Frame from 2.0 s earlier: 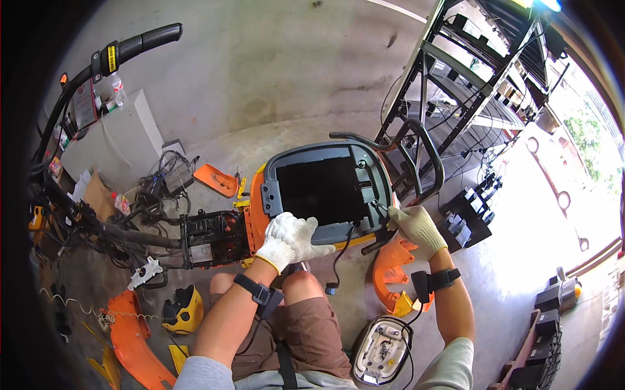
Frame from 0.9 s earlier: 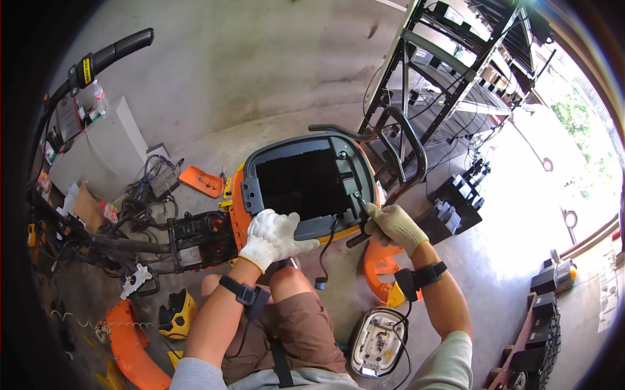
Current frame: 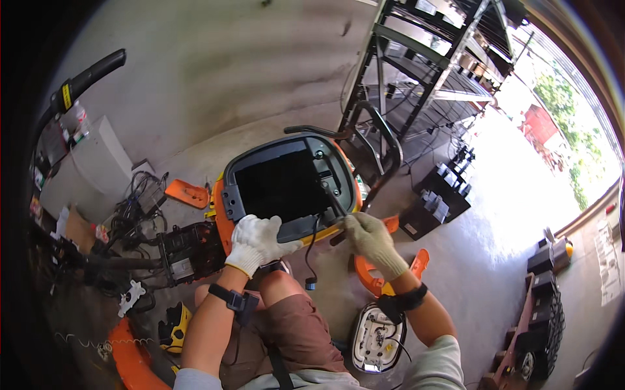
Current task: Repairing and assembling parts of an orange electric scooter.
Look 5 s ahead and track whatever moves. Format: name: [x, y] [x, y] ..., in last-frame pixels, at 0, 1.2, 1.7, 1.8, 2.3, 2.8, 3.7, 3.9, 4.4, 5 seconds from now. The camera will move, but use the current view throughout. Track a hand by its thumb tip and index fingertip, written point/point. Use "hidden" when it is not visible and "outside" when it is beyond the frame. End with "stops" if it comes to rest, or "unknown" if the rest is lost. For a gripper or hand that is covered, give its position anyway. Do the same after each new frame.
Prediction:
metal ring wrench: [336, 206] [293, 196] [350, 202] [352, 202] hidden hidden hidden hidden hidden hidden
left hand: [297, 248]/[271, 234] [302, 246]/[276, 231] [301, 247]/[276, 234] [301, 248]/[276, 234] [305, 245]/[285, 234] [315, 228]/[298, 220] [317, 233]/[296, 222] [318, 235]/[297, 221] [318, 239]/[296, 224] [313, 243]/[292, 228]
right hand: [347, 222]/[340, 227] [304, 188]/[292, 188] [363, 211]/[360, 225] [366, 206]/[366, 223] [369, 206]/[366, 203] [312, 191]/[310, 192] [341, 200]/[333, 198] [356, 195]/[350, 199] [365, 198]/[361, 195] [367, 202]/[359, 183]

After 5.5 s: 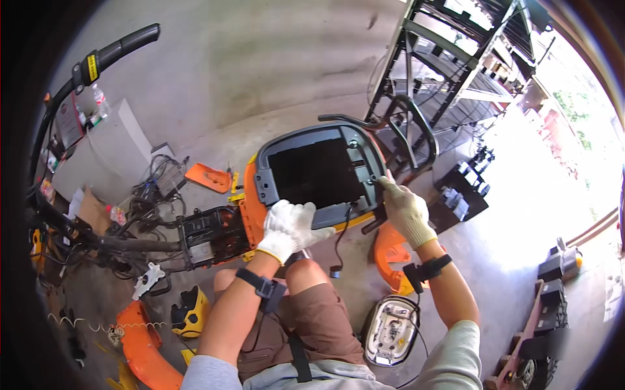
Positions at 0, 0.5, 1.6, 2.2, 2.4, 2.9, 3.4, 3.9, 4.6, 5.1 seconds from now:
metal ring wrench: [378, 180] [372, 182] [360, 182] [320, 174] [316, 175] [315, 177] [315, 174] [380, 182] [373, 186] [345, 193]
left hand: [331, 235]/[306, 220] [329, 233]/[302, 218] [324, 227]/[301, 216] [320, 224]/[304, 214] [318, 225]/[303, 215] [321, 229]/[303, 221] [315, 233]/[296, 222] [330, 233]/[302, 219] [335, 233]/[310, 221] [338, 229]/[318, 219]
right hand: [389, 192]/[384, 180] [385, 194]/[377, 181] [345, 177]/[326, 188] [323, 188]/[319, 181] [321, 188]/[314, 183] [320, 188]/[312, 192] [319, 188]/[310, 188] [387, 194]/[382, 180] [380, 198]/[375, 183] [344, 184]/[373, 174]

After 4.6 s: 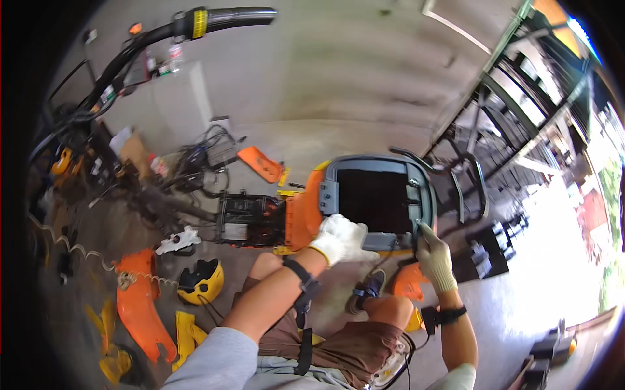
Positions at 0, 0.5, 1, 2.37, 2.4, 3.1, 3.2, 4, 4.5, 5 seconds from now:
metal ring wrench: [419, 225] [393, 224] hidden [421, 228] [422, 228] [380, 214] [404, 214] [423, 227] [411, 233] [405, 240]
right hand: [422, 238]/[422, 223] [395, 216]/[422, 214] [441, 234]/[432, 233] [429, 229]/[431, 253] [429, 228]/[430, 253] [393, 206]/[384, 205] [389, 209]/[380, 212] [439, 235]/[437, 251] [411, 242]/[400, 252] [418, 244]/[407, 250]

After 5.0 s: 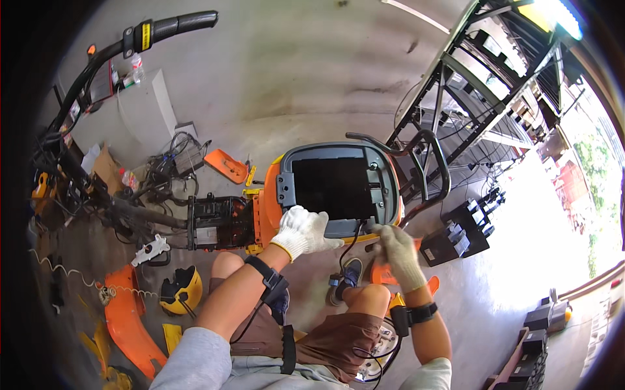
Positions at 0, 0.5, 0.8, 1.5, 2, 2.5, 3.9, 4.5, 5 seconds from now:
metal ring wrench: [372, 225] [393, 212] [386, 217] [392, 214] [390, 211] [370, 211] hidden [337, 204] [353, 191]
left hand: [339, 247]/[317, 229] [340, 246]/[317, 230] [340, 247]/[318, 230] [338, 246]/[315, 226] [338, 246]/[316, 227] [334, 245]/[313, 227] [343, 244]/[326, 230] [342, 229]/[331, 228] [337, 242]/[322, 232]
right hand: [385, 227]/[375, 234] [407, 221]/[407, 231] [387, 229]/[391, 241] [404, 223]/[398, 237] [405, 217]/[408, 233] [358, 208]/[343, 211] [408, 232]/[400, 219] [335, 209]/[322, 222] [348, 209]/[338, 210]

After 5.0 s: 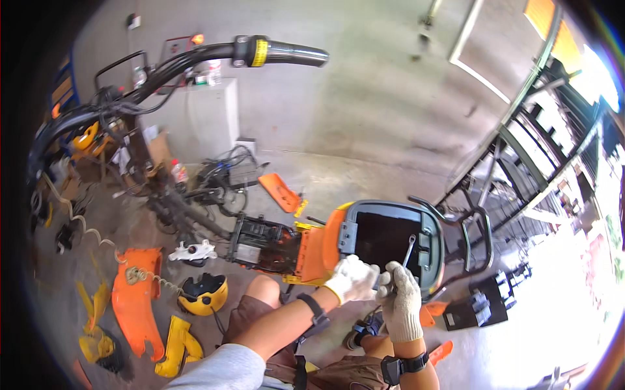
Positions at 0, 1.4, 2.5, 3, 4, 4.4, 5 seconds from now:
metal ring wrench: [408, 252] hidden [408, 293] [431, 229] hidden hidden hidden
left hand: [377, 292]/[365, 280] [386, 295]/[370, 278] [376, 294]/[373, 272] [384, 268]/[375, 268] [385, 268]/[380, 270] [383, 267]/[377, 270] [383, 262]/[371, 267]
right hand: [400, 266]/[391, 265] [381, 315]/[365, 314] [417, 298]/[411, 297] [431, 233]/[434, 227] [435, 233]/[437, 228] [432, 233]/[434, 227] [425, 231]/[431, 232]

